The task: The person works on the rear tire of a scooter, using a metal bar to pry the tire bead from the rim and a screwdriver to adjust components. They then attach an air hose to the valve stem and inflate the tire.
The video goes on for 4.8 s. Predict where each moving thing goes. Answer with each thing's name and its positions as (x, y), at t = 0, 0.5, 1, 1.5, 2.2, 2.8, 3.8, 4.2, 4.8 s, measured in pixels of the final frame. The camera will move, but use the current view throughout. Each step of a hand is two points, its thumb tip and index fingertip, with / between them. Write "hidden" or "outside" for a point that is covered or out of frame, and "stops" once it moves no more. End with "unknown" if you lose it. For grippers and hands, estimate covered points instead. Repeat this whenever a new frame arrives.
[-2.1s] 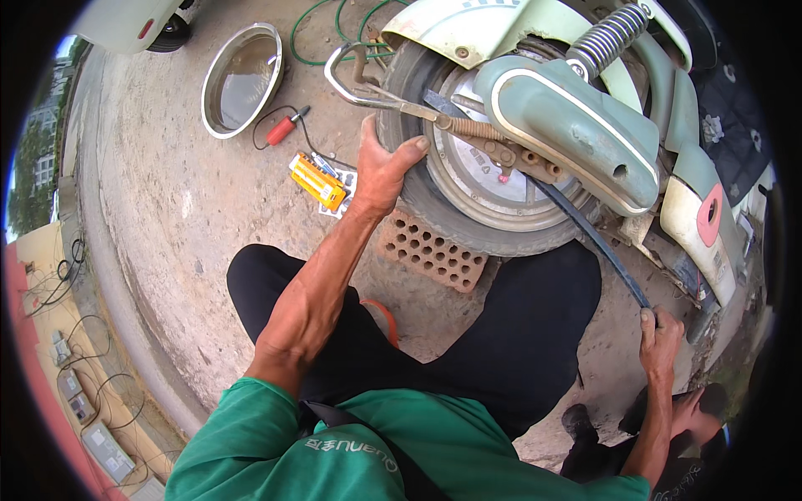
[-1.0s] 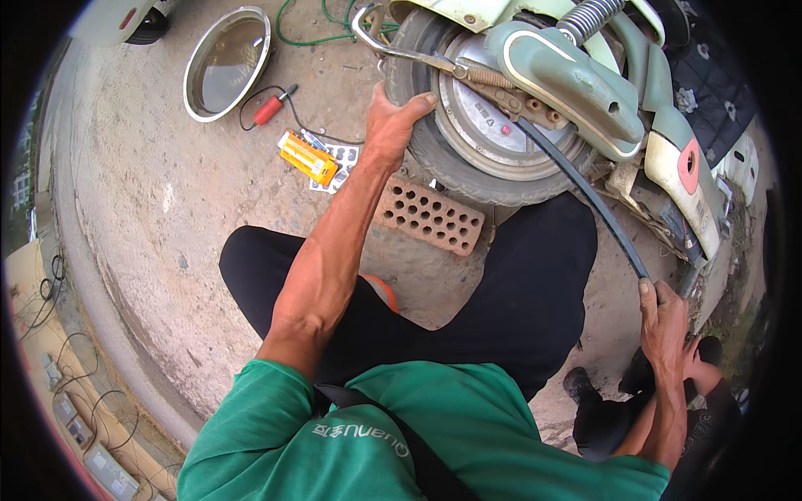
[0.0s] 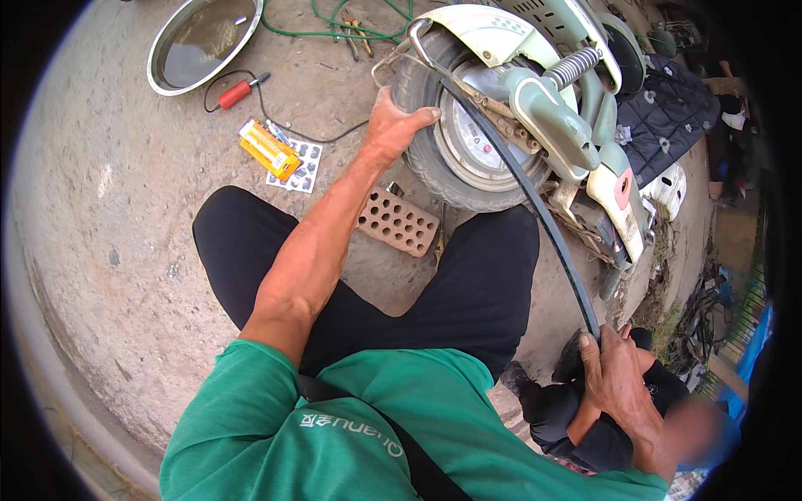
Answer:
long metal pry bar: (538, 207) (550, 216) (553, 226) (233, 171) (237, 205) (93, 205) (174, 256) (196, 267) (196, 267)
scooter rear wheel with tire: (476, 128) (476, 128) (476, 128) (476, 128) (476, 128) (476, 128) (460, 126) stops
left hand: (435, 112)/(409, 89) (445, 115)/(415, 92) (452, 115)/(422, 92) (452, 114)/(428, 98) (441, 115)/(413, 101) (42, 217)/(75, 234) (166, 157)/(170, 159) (409, 82)/(403, 86) (418, 90)/(414, 86)
right hand: (585, 339)/(599, 352) (578, 383)/(589, 348) (515, 468)/(572, 339) (112, 270)/(175, 280) (145, 310)/(170, 273) (361, 242)/(349, 227) (521, 165)/(505, 158) stops

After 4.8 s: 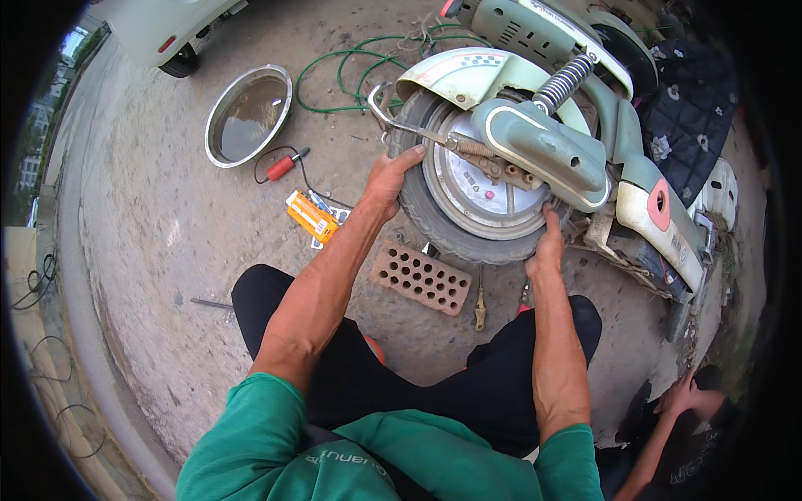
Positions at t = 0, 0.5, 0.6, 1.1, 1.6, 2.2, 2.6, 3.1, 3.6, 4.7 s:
scooter rear wheel with tire: (479, 179) (485, 181) (483, 180) (486, 170) (476, 180) (474, 182) (476, 171) (465, 175) (461, 175) (553, 163)
left hand: (419, 149)/(423, 146) (431, 165)/(418, 155) (430, 165)/(418, 156) (431, 158)/(422, 149) (422, 146)/(421, 140) (430, 188)/(417, 174) (423, 156)/(423, 158) (404, 156)/(406, 151) (424, 186)/(423, 180) (493, 215)/(465, 205)
right hand: (546, 205)/(534, 203) (571, 184)/(551, 180) (568, 183)/(550, 179) (559, 182)/(551, 183) (554, 191)/(540, 190) (559, 169)/(555, 163) (554, 183)/(540, 188) (541, 189)/(524, 199) (552, 170)/(540, 170) (595, 203)/(575, 195)

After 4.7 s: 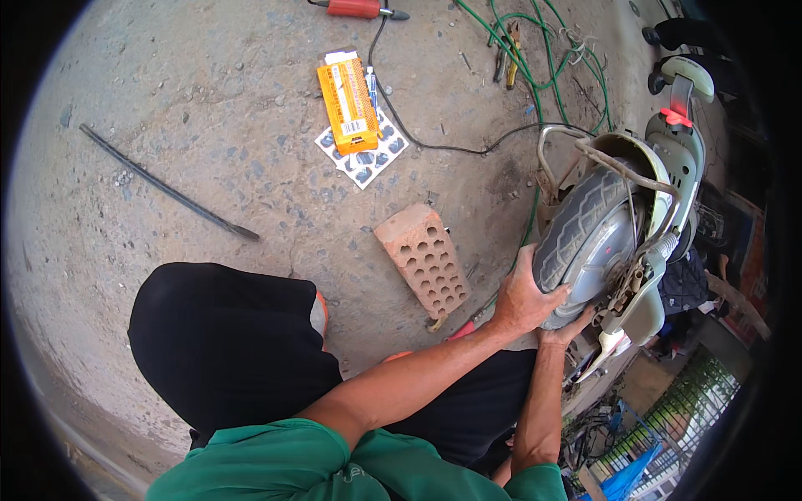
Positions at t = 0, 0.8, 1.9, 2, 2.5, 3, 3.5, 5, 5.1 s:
scooter rear wheel with tire: (591, 250) (572, 241) (579, 255) (581, 254) (580, 255) (578, 250) (589, 269) stops
perforated red brick: (424, 261) (424, 261) (424, 261) (424, 261) (424, 261) (424, 261) (424, 261) (393, 272) (395, 273)
left hand: (566, 285)/(538, 243) (560, 276)/(533, 241) (566, 200)/(546, 182) (566, 200)/(545, 182) (547, 202)/(520, 187) (548, 193)/(522, 176) (545, 198)/(519, 186) (394, 229)/(352, 216) (401, 203)/(366, 198)
right hand: (594, 302)/(579, 278) (605, 283)/(595, 265) (579, 281)/(563, 258) (579, 282)/(559, 256) (579, 283)/(544, 264) (565, 276)/(529, 262) (559, 297)/(565, 294) (565, 294)/(565, 295) (566, 297)/(566, 297)

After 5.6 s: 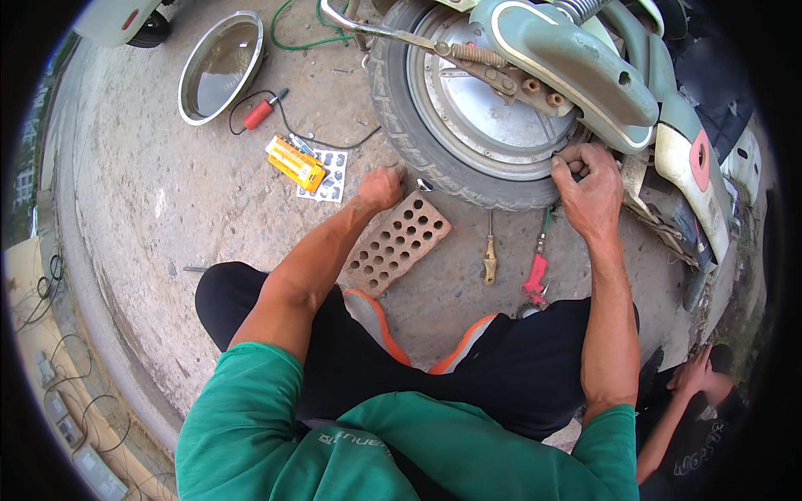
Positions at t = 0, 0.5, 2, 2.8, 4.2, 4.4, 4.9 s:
small metal valve core tool: hidden hidden (392, 200) (512, 224) (546, 216) (545, 220) (556, 162)
left hand: (404, 183)/(401, 179) (399, 183)/(395, 177) (375, 194)/(374, 192) (501, 226)/(500, 218) (528, 211)/(548, 194) (532, 219)/(550, 211) (542, 164)/(539, 153)
right hand: (559, 163)/(568, 166) (555, 174)/(563, 163) (440, 253)/(448, 238) (525, 222)/(509, 225) (545, 234)/(531, 192) (537, 241)/(529, 194) (561, 188)/(568, 170)

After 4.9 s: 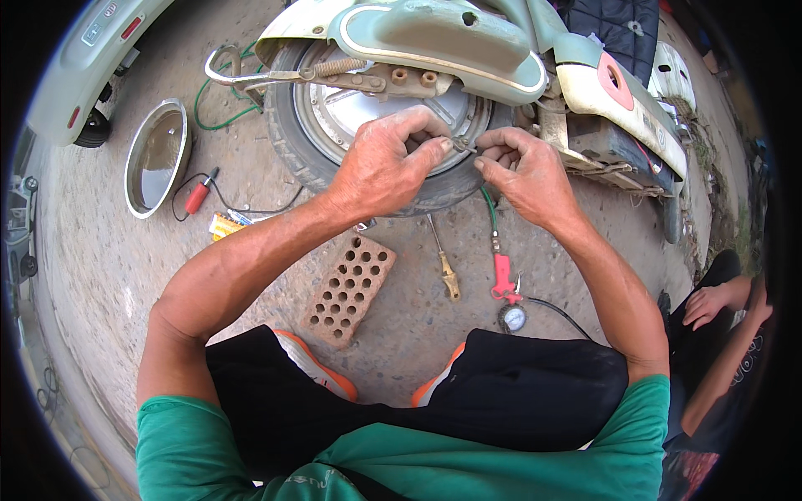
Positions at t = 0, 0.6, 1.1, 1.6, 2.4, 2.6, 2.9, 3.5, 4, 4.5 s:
small metal valve core tool: (461, 145) (458, 139) (461, 139) (450, 137) (458, 143) (446, 139) (440, 136) (447, 122) (458, 126) (487, 132)
left hand: (443, 150)/(439, 142) (443, 138)/(448, 130) (442, 139)/(449, 129) (433, 135)/(440, 127) (437, 144)/(439, 132) (427, 140)/(433, 130) (425, 135)/(430, 126) (434, 112)/(436, 112) (443, 114)/(441, 118) (449, 149)/(447, 133)
right hand: (479, 169)/(481, 151) (469, 153)/(468, 141) (470, 154)/(468, 136) (466, 157)/(467, 144) (467, 157)/(472, 149) (462, 155)/(469, 145) (458, 157)/(464, 144) (464, 146)/(465, 131) (472, 150)/(473, 133) (506, 139)/(503, 126)

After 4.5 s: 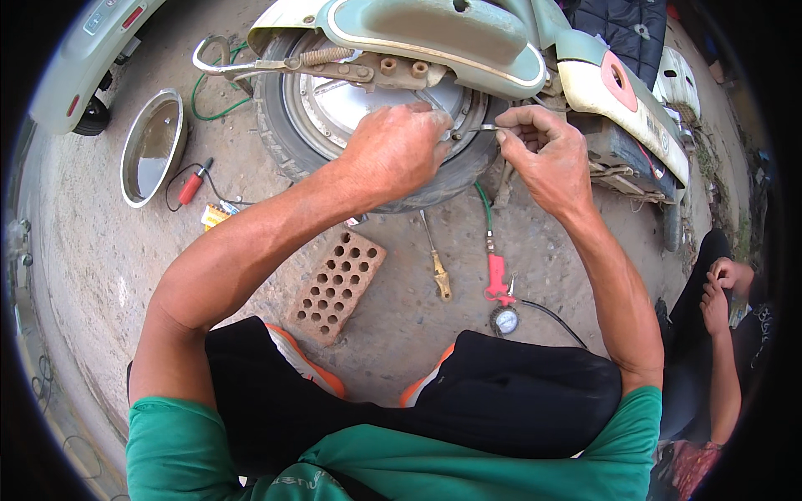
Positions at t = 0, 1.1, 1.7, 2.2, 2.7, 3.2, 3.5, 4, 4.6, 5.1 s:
small metal valve core tool: (484, 128) (473, 137) (471, 135) (472, 135) (468, 135) (461, 134) (463, 134) stops
left hand: (443, 145)/(442, 128) (443, 169)/(454, 134) (447, 172)/(453, 134) (451, 172)/(452, 135) (451, 171)/(453, 134) (455, 172)/(449, 143) (454, 154)/(444, 141) (459, 148)/(449, 144) (458, 172)/(448, 154) (461, 180)/(453, 138)
right hand: (503, 136)/(501, 122) (491, 143)/(486, 129) (495, 143)/(490, 130) (493, 143)/(489, 128) (488, 142)/(485, 129) (477, 134)/(496, 135) (465, 132)/(488, 140) (466, 131)/(473, 126) (469, 141)/(472, 130) (468, 143)/(473, 134)

